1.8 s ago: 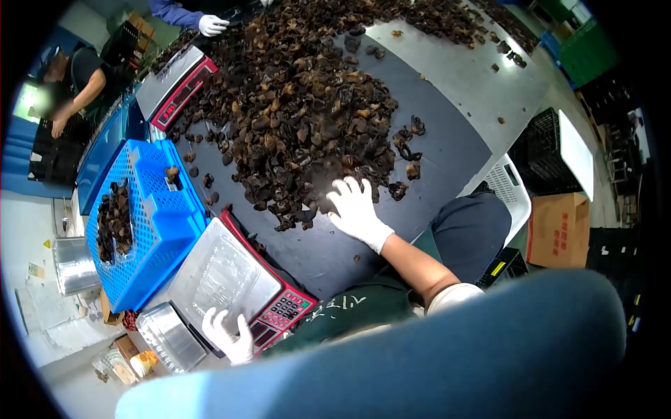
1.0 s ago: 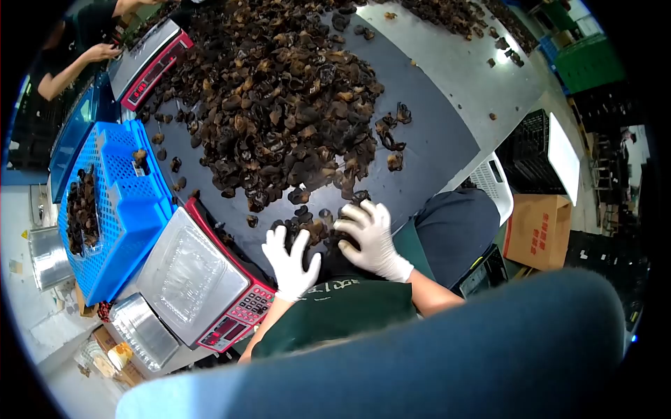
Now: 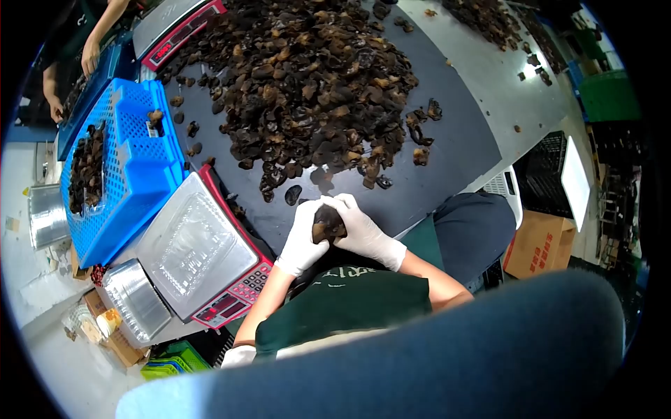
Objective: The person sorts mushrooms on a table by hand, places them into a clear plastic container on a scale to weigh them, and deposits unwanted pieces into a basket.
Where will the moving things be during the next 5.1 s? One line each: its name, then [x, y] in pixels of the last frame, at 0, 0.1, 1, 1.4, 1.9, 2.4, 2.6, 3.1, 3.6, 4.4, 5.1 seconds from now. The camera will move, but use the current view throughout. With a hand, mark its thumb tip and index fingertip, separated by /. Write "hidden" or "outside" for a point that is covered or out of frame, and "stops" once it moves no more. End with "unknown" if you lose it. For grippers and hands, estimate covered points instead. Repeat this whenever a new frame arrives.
handful of dark mushrooms: [328, 223] [307, 231] [187, 248] stops
handful of dark mushrooms: hidden hidden hidden hidden hidden hidden [344, 196] [335, 208] [335, 212] [338, 209] [318, 211]
dark mushroom piece: hidden hidden hidden hidden hidden hidden hidden hidden [373, 206] [497, 192] hidden
left hand: [323, 240]/[323, 203] [307, 249]/[303, 211] [189, 274]/[159, 249] [307, 245]/[291, 208] [287, 242]/[291, 219] [308, 203]/[294, 170] [327, 227]/[333, 209] [302, 211]/[302, 182] [306, 242]/[277, 200] [298, 230]/[296, 191] [306, 238]/[301, 192]
right hand: [333, 234]/[325, 196] [311, 239]/[295, 201] [348, 152]/[349, 139] [399, 154]/[399, 151] [394, 168]/[395, 162] [426, 155]/[434, 135] [358, 195]/[357, 166] [360, 197]/[356, 175] [373, 236]/[385, 188] [493, 195]/[500, 186] [322, 229]/[325, 179]

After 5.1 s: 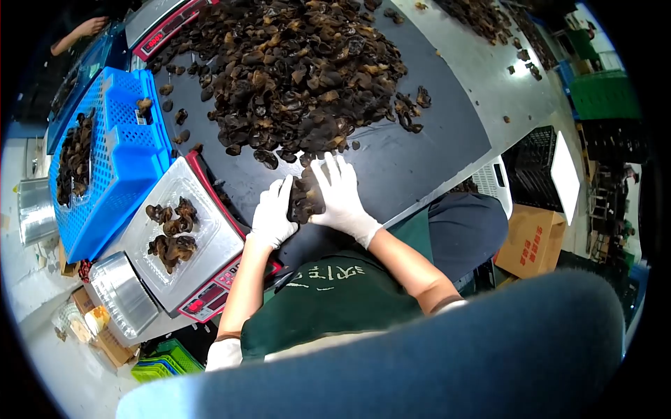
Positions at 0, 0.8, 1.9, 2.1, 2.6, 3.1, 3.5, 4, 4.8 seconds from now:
handful of dark mushrooms: [306, 196] [245, 216] [168, 228] hidden hidden hidden hidden hidden hidden
dark mushroom piece: hidden hidden hidden [190, 204] [508, 163] hidden hidden hidden hidden
dark mushroom piece: hidden hidden hidden hidden [278, 205] [291, 199] [266, 212] hidden hidden
dark mushroom piece: hidden [346, 183] [346, 183] [346, 183] [346, 183] [345, 182] [289, 170] [274, 173] [188, 207]
left hand: [294, 224]/[289, 177] [244, 232]/[227, 208] [188, 256]/[140, 213] [197, 244]/[165, 209] [191, 251]/[156, 209] [306, 212]/[310, 190] [282, 224]/[279, 213] [299, 246]/[304, 235] [184, 258]/[182, 251]
right hand: [311, 214]/[314, 162] [249, 220]/[229, 205] [186, 218]/[174, 205] [193, 215]/[188, 204] [506, 161]/[503, 155] [345, 187]/[342, 177] [293, 173]/[280, 163] [274, 181]/[267, 163] [189, 216]/[174, 202]

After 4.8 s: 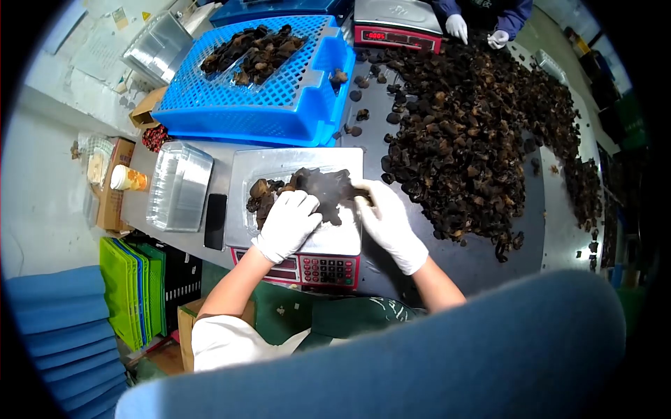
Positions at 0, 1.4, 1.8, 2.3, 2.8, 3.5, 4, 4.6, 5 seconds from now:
dark mushroom piece: [362, 196] [342, 191] hidden hidden hidden hidden hidden hidden hidden
dark mushroom piece: hidden [285, 229] [246, 225] [255, 244] hidden hidden hidden hidden hidden
brown mushroom piece: hidden hidden hidden [316, 218] [513, 288] hidden hidden hidden hidden
brown mushroom piece: hidden hidden hidden hidden hidden hidden [439, 246] [309, 218] hidden
left hand: [314, 224]/[318, 218] [296, 232]/[286, 214] [258, 219]/[254, 214] [267, 235]/[264, 230] [422, 291]/[437, 263] [407, 239]/[416, 228] [434, 250]/[436, 239] [300, 228]/[309, 216] [242, 219]/[244, 209]
right hand: [358, 202]/[357, 182] [351, 179]/[338, 172] [305, 223]/[314, 217] [320, 226]/[320, 217] [518, 291]/[515, 280] [529, 302]/[538, 291] [462, 277]/[468, 261] [426, 236]/[425, 227] [412, 241]/[411, 232]

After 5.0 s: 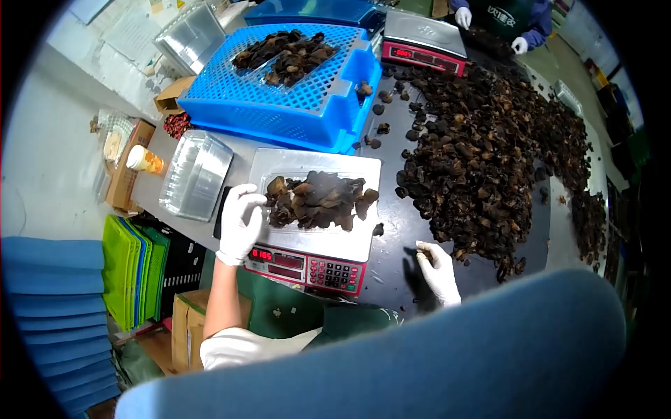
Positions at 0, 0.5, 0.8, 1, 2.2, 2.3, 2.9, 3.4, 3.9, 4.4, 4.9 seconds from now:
clear plastic container: [317, 202] [317, 202] [319, 176] [316, 138] [305, 64] stops
clear plastic container: hidden hidden hidden hidden [194, 175] [194, 175] [202, 175] [204, 178] [224, 181] [321, 209] [321, 209]
left hand: [258, 212]/[263, 202] [262, 210]/[259, 198] [262, 186]/[263, 176] [260, 155]/[260, 144] [225, 131]/[221, 123] [203, 151]/[199, 143] [187, 185]/[183, 178] [195, 186]/[191, 177] [247, 215]/[244, 200] [377, 262]/[388, 249] [415, 289]/[427, 279]
right hand: [419, 255]/[418, 245] [371, 229]/[376, 208] [374, 189]/[375, 168] [373, 141]/[373, 124] [392, 212]/[392, 201] [380, 232]/[382, 209] [421, 241]/[417, 233] [438, 254]/[442, 239] [461, 289]/[471, 280] [445, 286]/[451, 276] [469, 276]/[476, 266]

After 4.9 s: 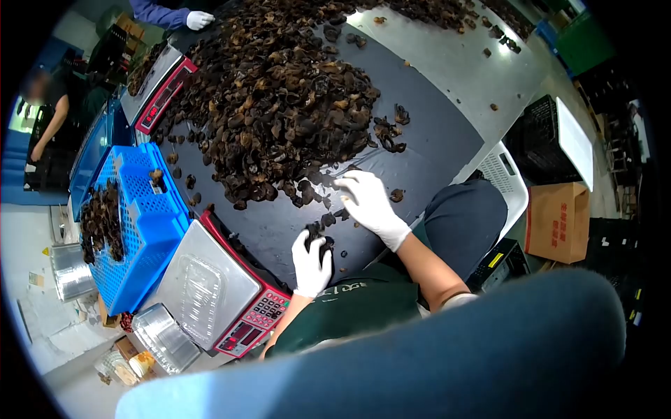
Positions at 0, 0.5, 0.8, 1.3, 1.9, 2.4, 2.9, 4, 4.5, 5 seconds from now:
handful of dark mushrooms: [319, 239] [297, 251] [305, 252] [300, 255] [304, 239] [313, 241] [304, 211] [190, 305] [206, 300] [198, 300]
dark mushroom piece: hidden hidden hidden [296, 247] [487, 162] hidden hidden hidden hidden hidden
left hand: [326, 253]/[322, 238] [309, 264]/[285, 245] [314, 269]/[284, 245] [312, 271]/[286, 251] [291, 241]/[281, 223] [315, 244]/[310, 239] [304, 215]/[300, 208] [189, 308]/[183, 303] [209, 302]/[203, 296] [193, 305]/[182, 295]
right hand: [344, 197]/[339, 183] [329, 262]/[321, 259] [373, 205]/[366, 199] [307, 247]/[293, 236] [491, 159]/[485, 150] [334, 247]/[325, 240] [348, 175]/[340, 162] [291, 195]/[294, 194] [200, 294]/[201, 285] [321, 211]/[325, 204]

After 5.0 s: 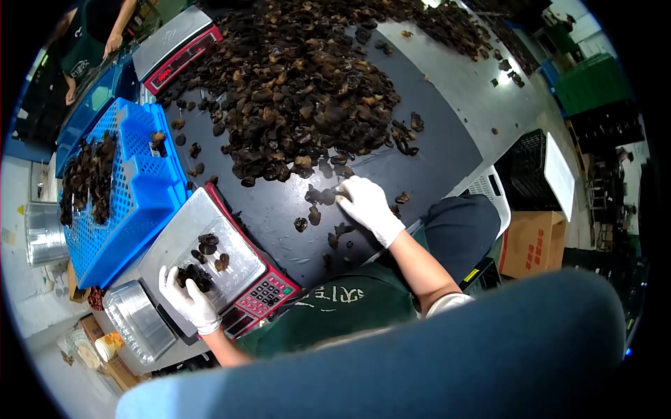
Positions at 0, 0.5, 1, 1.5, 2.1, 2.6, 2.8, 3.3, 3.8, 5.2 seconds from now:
handful of dark mushrooms: hidden hidden [313, 214] [335, 219] [328, 250] [178, 284] [174, 275] [177, 285] [177, 285] hidden
few brown mushroom pieces: hidden hidden hidden hidden [400, 210] [376, 217] [337, 249] [355, 238] hidden hidden
left hand: [187, 282]/[176, 269] [333, 200]/[330, 183] [311, 211]/[315, 202] [335, 207]/[338, 211] [326, 236]/[331, 229] [189, 285]/[188, 296] [180, 280]/[175, 284] [319, 238]/[329, 231] [249, 263]/[257, 262] [178, 285]/[171, 281]
right hand: [338, 197]/[342, 191] [355, 170]/[350, 160] [375, 162]/[369, 165] [367, 199]/[364, 202] [340, 244]/[338, 233] [382, 218]/[378, 208] [346, 249]/[339, 244] [354, 240]/[354, 231] [359, 219]/[356, 209] [375, 250]/[372, 246]

